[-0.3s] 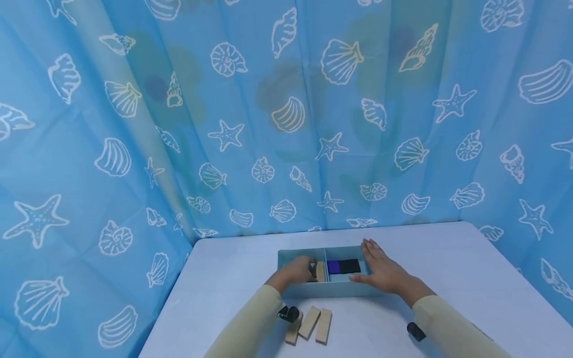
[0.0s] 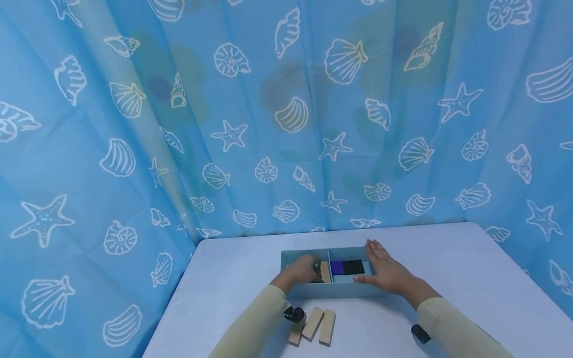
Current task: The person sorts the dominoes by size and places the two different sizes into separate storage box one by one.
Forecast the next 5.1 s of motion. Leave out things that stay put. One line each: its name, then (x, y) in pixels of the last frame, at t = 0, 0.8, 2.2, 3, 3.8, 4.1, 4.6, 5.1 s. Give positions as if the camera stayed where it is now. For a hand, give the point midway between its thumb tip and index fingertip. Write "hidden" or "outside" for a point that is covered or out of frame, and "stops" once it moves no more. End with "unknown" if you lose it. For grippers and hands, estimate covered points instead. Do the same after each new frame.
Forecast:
left hand: (325, 272) (325, 273) (312, 263) (302, 295) (297, 315) (298, 319) (296, 319) (296, 311)

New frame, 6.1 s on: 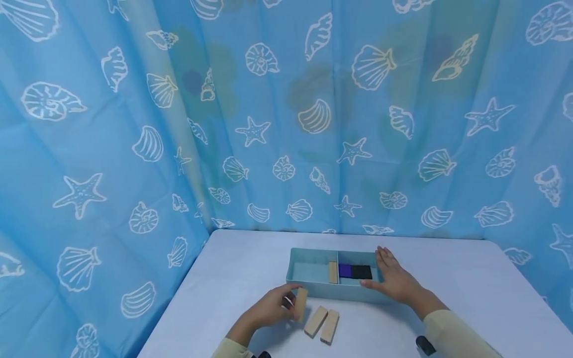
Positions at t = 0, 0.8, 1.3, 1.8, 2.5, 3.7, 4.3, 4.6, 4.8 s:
plain wooden domino block: (300, 304) (305, 287) (306, 277) (305, 270) (308, 259) (321, 265) (323, 269) stops
left hand: (306, 296) (309, 280) (310, 269) (309, 263) (312, 253) (324, 261) stops

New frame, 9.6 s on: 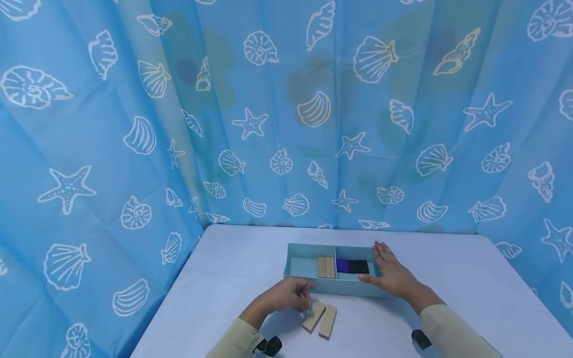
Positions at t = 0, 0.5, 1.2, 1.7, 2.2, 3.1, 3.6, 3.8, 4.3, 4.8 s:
plain wooden domino block: (313, 316) (313, 316) (313, 316) (315, 316) (315, 316) (311, 311) (308, 304) (307, 300) (304, 299) (302, 288)
left hand: (317, 292) (318, 303) (319, 308) (318, 306) (320, 309) (316, 303) (313, 296) (311, 292) (308, 291) (306, 282)

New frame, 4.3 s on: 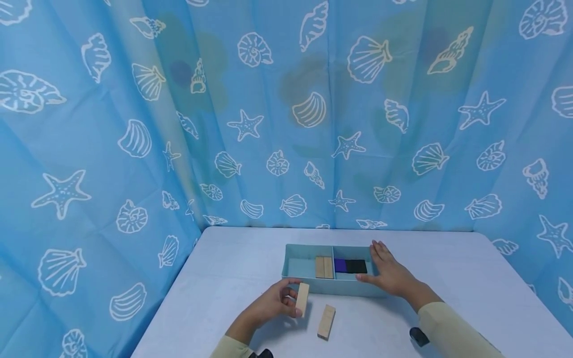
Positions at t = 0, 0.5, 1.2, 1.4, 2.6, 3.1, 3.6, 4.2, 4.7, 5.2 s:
plain wooden domino block: (302, 299) (300, 288) (295, 281) (293, 278) (292, 256) (298, 253) (305, 255) (311, 264) stops
left hand: (306, 292) (304, 283) (299, 275) (298, 273) (298, 250) (302, 248) (308, 251) (313, 259) (314, 265) (314, 264)

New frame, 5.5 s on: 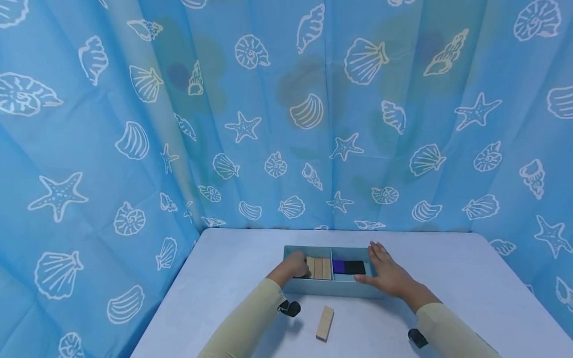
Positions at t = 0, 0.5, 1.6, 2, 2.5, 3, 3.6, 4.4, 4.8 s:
left hand: (313, 265) (313, 265) (313, 260) (314, 258) (311, 259) (313, 274) (318, 303) (330, 311) (327, 315)

